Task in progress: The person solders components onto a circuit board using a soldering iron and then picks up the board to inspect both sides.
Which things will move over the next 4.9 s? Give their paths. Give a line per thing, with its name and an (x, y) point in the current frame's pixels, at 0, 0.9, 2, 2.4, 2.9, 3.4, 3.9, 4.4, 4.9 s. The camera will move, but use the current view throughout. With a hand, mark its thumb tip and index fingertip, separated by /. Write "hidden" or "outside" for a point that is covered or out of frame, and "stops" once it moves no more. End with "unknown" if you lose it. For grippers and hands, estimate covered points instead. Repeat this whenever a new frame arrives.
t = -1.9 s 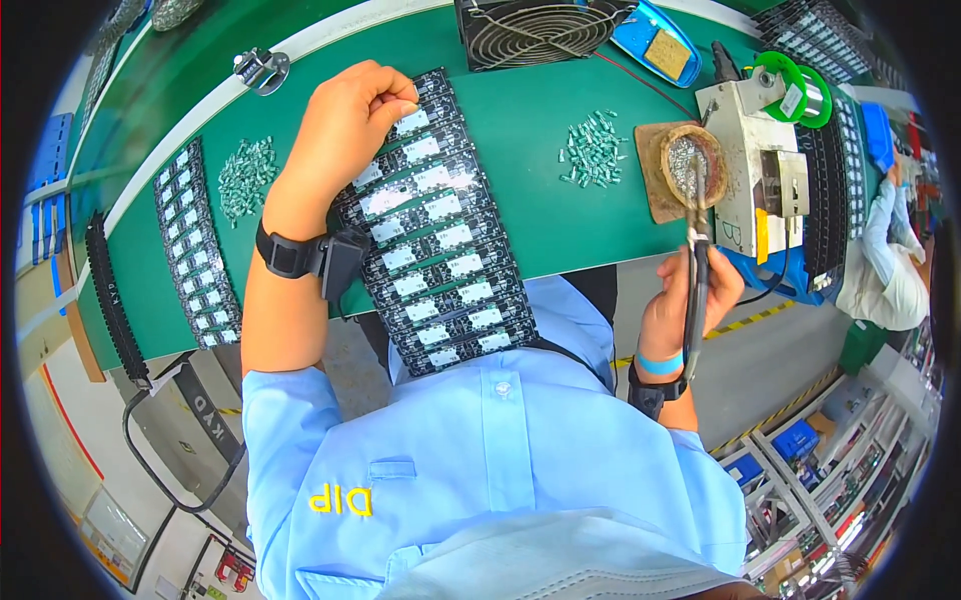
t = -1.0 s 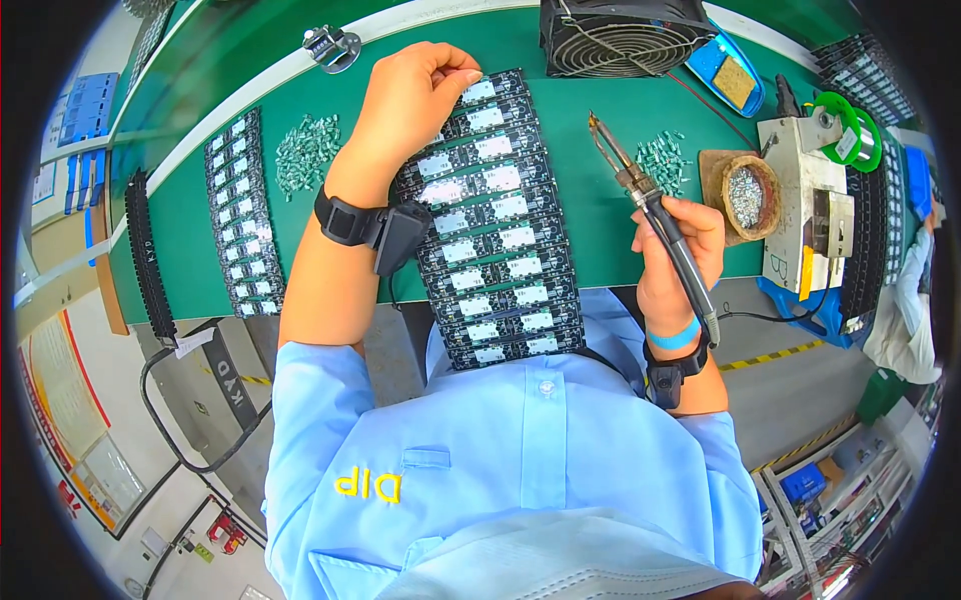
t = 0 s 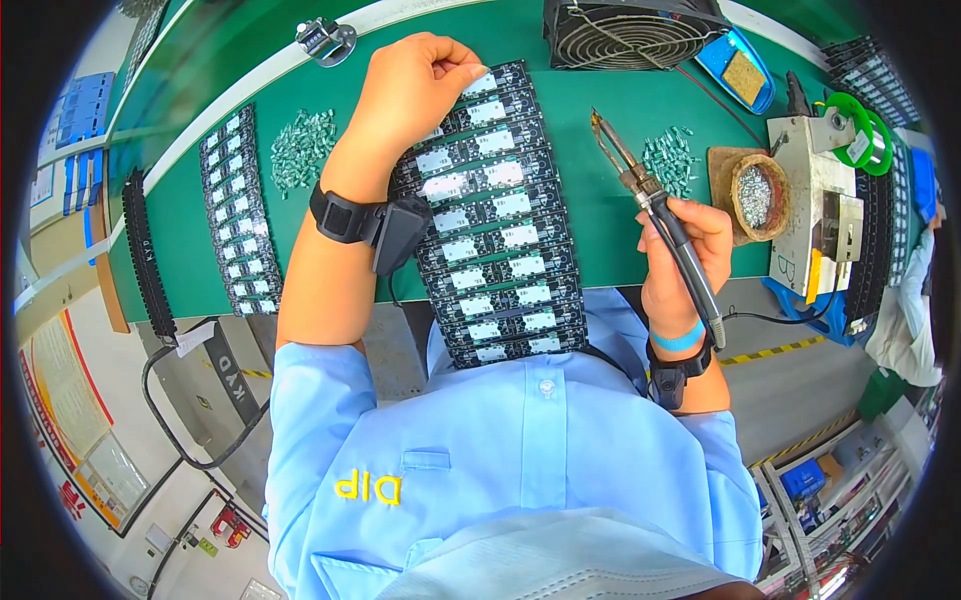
soldering iron: (665, 222) hidden (622, 165) (612, 130) (604, 135) stops

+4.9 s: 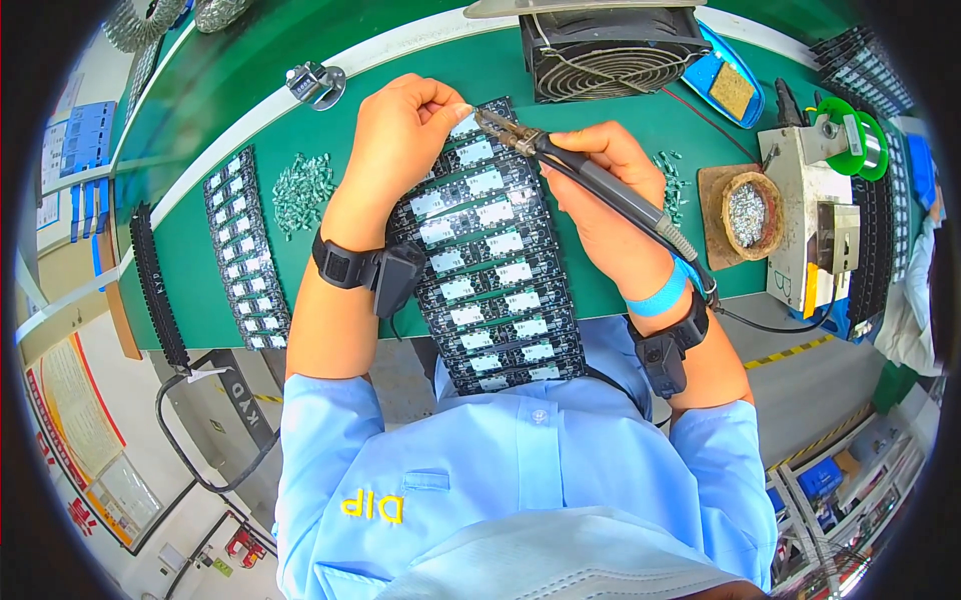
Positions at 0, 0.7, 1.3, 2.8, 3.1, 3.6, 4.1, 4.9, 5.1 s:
soldering iron: (586, 172) (647, 219) (747, 317) (585, 187) (575, 189) (635, 217) (744, 336) (835, 191) (821, 172)
left hand: (460, 109)/(450, 105) (464, 109)/(454, 105) (458, 106)/(447, 100) (463, 111)/(453, 106) (460, 110)/(451, 105) (465, 109)/(456, 105) (431, 83)/(427, 82) (441, 120)/(428, 100) (427, 118)/(416, 111)
right hand: (542, 169)/(552, 143) (626, 220)/(653, 190) (725, 307)/(758, 301) (543, 179)/(558, 151) (538, 182)/(547, 153) (601, 205)/(623, 177) (730, 303)/(756, 280) (829, 188)/(815, 160) (820, 172)/(799, 129)

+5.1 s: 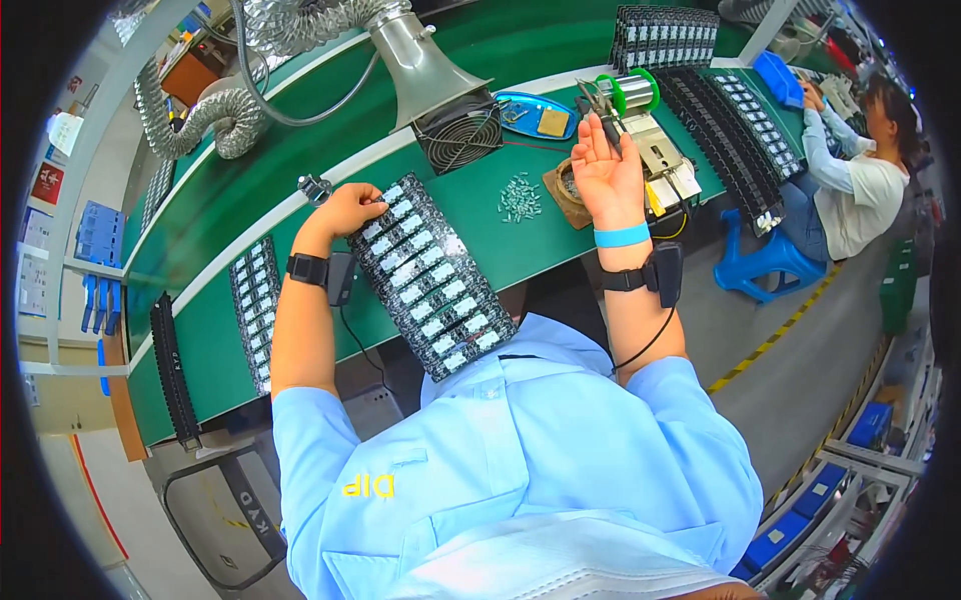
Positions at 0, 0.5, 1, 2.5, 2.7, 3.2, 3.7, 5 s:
black circuit board panel with white patches: (425, 276) (363, 279) (464, 256) (467, 269) (467, 271) (442, 253) (457, 258) (442, 257)
left hand: (382, 208)/(375, 206) (293, 258)/(300, 249) (341, 301)/(360, 281) (327, 302)/(355, 305) (329, 304)/(359, 304) (331, 306)/(355, 273) (336, 290)/(359, 265) (328, 289)/(349, 272)
right hand: (627, 131)/(598, 116) (525, 292)/(522, 278) (567, 245)/(559, 215) (584, 259)/(577, 220) (586, 264)/(580, 224) (574, 224)/(551, 217) (602, 210)/(554, 207) (571, 215)/(520, 220)

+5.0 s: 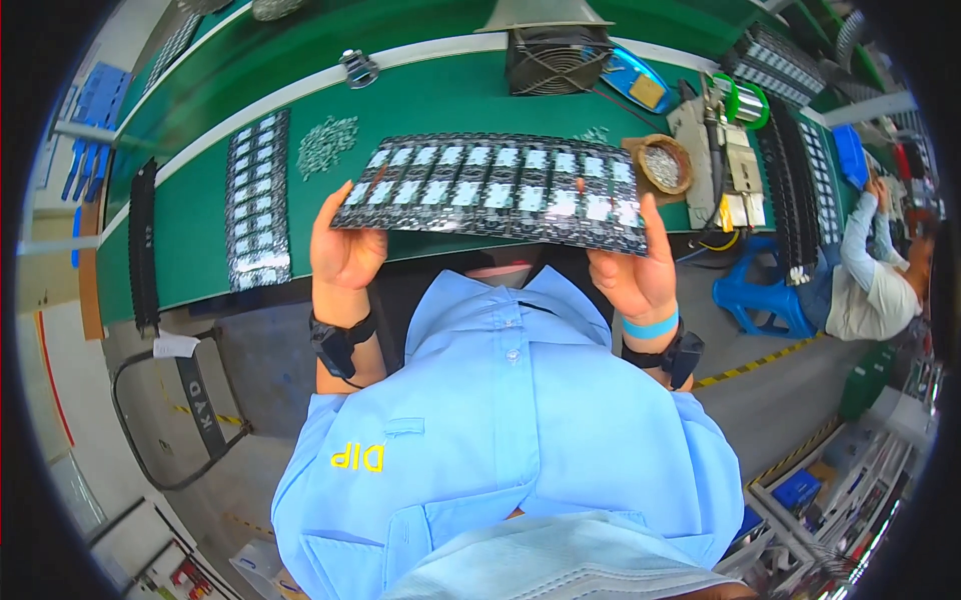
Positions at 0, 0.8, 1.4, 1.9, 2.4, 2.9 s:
black circuit board panel with white patches: (493, 186) (491, 187) (482, 218) (474, 213) (473, 212) (537, 234)
left hand: (344, 186)/(374, 171) (340, 189)/(372, 172) (346, 234)/(353, 192) (346, 228)/(350, 189) (346, 224)/(351, 191) (426, 221)/(442, 191)
right hand: (649, 194)/(593, 177) (629, 194)/(578, 176) (611, 255)/(589, 227) (596, 253)/(579, 232) (591, 256)/(573, 230) (633, 268)/(665, 218)

